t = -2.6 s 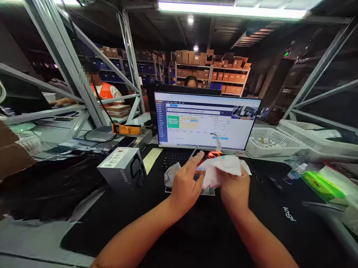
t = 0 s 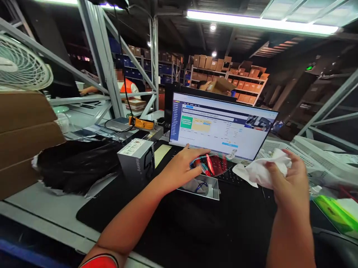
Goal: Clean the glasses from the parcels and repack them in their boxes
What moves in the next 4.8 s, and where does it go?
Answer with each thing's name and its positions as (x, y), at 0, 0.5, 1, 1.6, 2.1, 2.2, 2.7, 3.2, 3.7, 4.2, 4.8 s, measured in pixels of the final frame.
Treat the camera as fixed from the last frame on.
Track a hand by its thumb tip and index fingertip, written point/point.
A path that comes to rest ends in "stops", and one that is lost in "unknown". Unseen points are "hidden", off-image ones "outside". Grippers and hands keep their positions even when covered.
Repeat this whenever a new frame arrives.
red mirrored sunglasses: (209, 164) (206, 164) (205, 160) (215, 159) (220, 168) (218, 164) (211, 161) (213, 162) (213, 166) (217, 176) (216, 185)
white cleaning tissue: (267, 168) (254, 163) (241, 158) (218, 170) (229, 170) (227, 168) (270, 163) (323, 210) (295, 211) (286, 216) (293, 220)
left hand: (199, 166)/(212, 152) (196, 164)/(209, 150) (197, 161)/(206, 147) (207, 166)/(212, 150) (209, 170)/(220, 156) (207, 168)/(217, 153) (204, 164)/(212, 148) (206, 163)/(210, 149) (207, 165)/(211, 157) (207, 174)/(218, 163) (207, 179)/(222, 171)

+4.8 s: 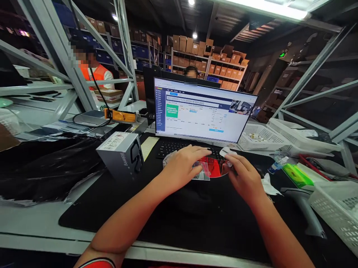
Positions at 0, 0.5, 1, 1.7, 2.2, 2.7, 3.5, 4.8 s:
red mirrored sunglasses: (207, 167) (212, 169) (214, 164) (207, 152) (220, 153) (234, 161) (240, 179) (222, 212)
gray drawstring pouch: (169, 159) (169, 159) (169, 159) (169, 159) (169, 159) (176, 167) (189, 183) (191, 187)
left hand: (198, 163)/(212, 154) (198, 158)/(201, 147) (206, 155)/(206, 156) (206, 148)/(203, 149) (201, 159)/(199, 155) unknown
right hand: (229, 166)/(224, 154) (238, 148)/(233, 148) (229, 151)/(227, 151) (221, 152)/(220, 157) (239, 160)/(234, 158) (251, 168)/(247, 167) (262, 195)/(256, 190) (242, 237)/(234, 225)

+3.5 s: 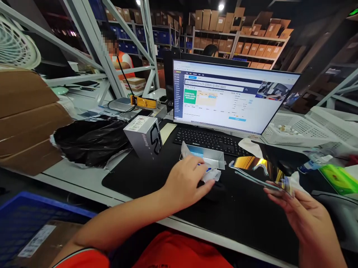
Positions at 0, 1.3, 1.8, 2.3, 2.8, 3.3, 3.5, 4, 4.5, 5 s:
red mirrored sunglasses: (258, 172) (234, 200) (224, 199) (214, 198) (211, 186) (211, 186) (212, 180) (215, 179) hidden hidden
gray drawstring pouch: (201, 167) (203, 170) (193, 171) (173, 168) (180, 162) (195, 161) (202, 160) (205, 163) (198, 167) (195, 168)
left hand: (209, 177)/(205, 169) (213, 178)/(210, 189) (216, 189)/(214, 196) (204, 180)/(201, 188) (201, 171)/(199, 180) (201, 169)/(200, 177) (207, 166)/(203, 172) (203, 175)/(202, 180) (212, 189)/(213, 194) (209, 195)/(209, 184)
right hand: (285, 192)/(278, 185) (253, 228)/(246, 214) unknown

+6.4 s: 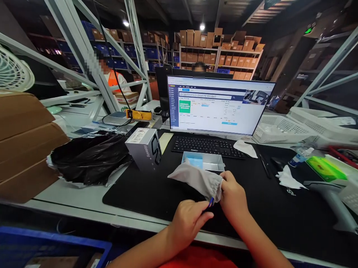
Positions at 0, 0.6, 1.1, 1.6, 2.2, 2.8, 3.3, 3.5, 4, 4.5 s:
gray drawstring pouch: (198, 180) (209, 184) (206, 179) (232, 166) (199, 187) (204, 193) (209, 202) (216, 195) hidden hidden
black zippered glasses case: (193, 192) (193, 192) (193, 192) (200, 188) (213, 203) (203, 195) (212, 200) (216, 196) (217, 192) (219, 197)
left hand: (210, 214)/(209, 208) (195, 221)/(192, 227) (190, 180)/(189, 185) (196, 209)/(199, 199) (207, 215)/(206, 210) (201, 211)/(193, 198) (207, 219)/(210, 202) (212, 218)/(209, 179) (201, 208)/(206, 185) (205, 217)/(211, 195)
right hand: (220, 186)/(214, 188) (263, 167)/(261, 168) (211, 183)/(215, 148) (229, 175)/(232, 154) (214, 189)/(206, 185) (226, 206)/(213, 193) (229, 221)/(217, 206) (236, 211)/(232, 200) (231, 203)/(228, 206) (215, 201)/(227, 214)

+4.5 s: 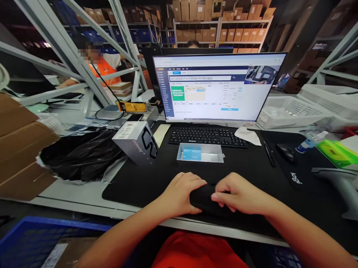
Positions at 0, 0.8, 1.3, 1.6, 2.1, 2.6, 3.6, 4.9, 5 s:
black zippered glasses case: (210, 199) (188, 186) (203, 188) (223, 175) (213, 144) (200, 146) (195, 154) stops
inner box tray: (200, 153) (200, 153) (200, 153) (200, 153) (202, 161) (201, 160) (200, 156) stops
gray box sleeve with glasses print: (136, 143) (136, 143) (136, 143) (136, 143) (136, 143) (136, 143) (136, 143) (152, 143) (152, 143)
left hand: (201, 211)/(207, 188) (190, 206)/(181, 162) (187, 201)/(198, 168) (203, 186)/(194, 148) (195, 177)/(181, 146) (190, 171)/(183, 150) (189, 165)/(185, 152) unknown
right hand: (209, 197)/(222, 211) (214, 166)/(216, 183) (227, 169)/(219, 153) (239, 171)/(248, 145) (226, 136)/(235, 128) (215, 138)/(226, 132) (214, 153)/(221, 160) (210, 170)/(217, 142) (210, 170)/(217, 143)

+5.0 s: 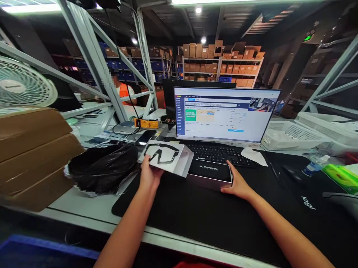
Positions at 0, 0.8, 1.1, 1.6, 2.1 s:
black zippered glasses case: (209, 170) (234, 197) (235, 207) (233, 206) (231, 195)
inner box tray: (209, 175) (229, 201) (230, 209) (231, 203) (230, 189)
gray box sleeve with glasses print: (167, 158) (183, 168) (188, 174) (190, 176) (194, 176)
left hand: (150, 154)/(154, 154) (169, 160)/(165, 165) (175, 163)/(170, 166) (177, 165)/(173, 168) (181, 168)/(177, 170)
right hand: (221, 188)/(226, 161) (242, 221)/(253, 196) (248, 233)/(246, 207) (254, 235)/(231, 209) (237, 212)/(231, 180)

